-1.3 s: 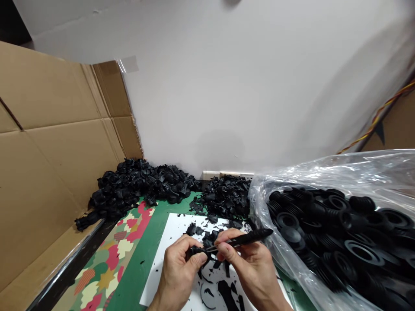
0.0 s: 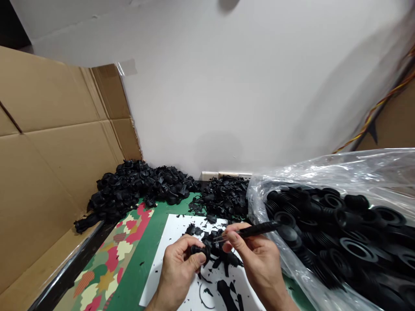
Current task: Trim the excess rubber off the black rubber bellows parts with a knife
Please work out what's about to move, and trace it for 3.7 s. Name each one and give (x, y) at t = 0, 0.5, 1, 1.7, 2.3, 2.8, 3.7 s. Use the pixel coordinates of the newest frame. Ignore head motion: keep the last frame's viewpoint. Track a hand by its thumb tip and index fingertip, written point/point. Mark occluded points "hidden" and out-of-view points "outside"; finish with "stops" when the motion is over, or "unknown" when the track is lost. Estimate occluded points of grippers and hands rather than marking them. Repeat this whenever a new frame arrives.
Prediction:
black-handled trimming knife: (248, 231) (240, 240) (234, 252) (243, 236) (231, 250) (237, 239) (252, 228)
black rubber bellows part: (199, 253) (198, 255) (199, 258) (200, 259) (201, 260) (204, 263) (206, 266)
left hand: (205, 252)/(205, 249) (205, 255)/(207, 256) (210, 256)/(208, 261) (207, 259)/(207, 260) (211, 257)/(208, 264) (210, 263)/(210, 266) (209, 267)/(211, 269)
right hand: (228, 231)/(226, 235) (217, 243)/(215, 245) (213, 249)/(210, 255) (222, 237)/(220, 244) (215, 249)/(213, 256) (215, 244)/(215, 249) (232, 227)/(231, 231)

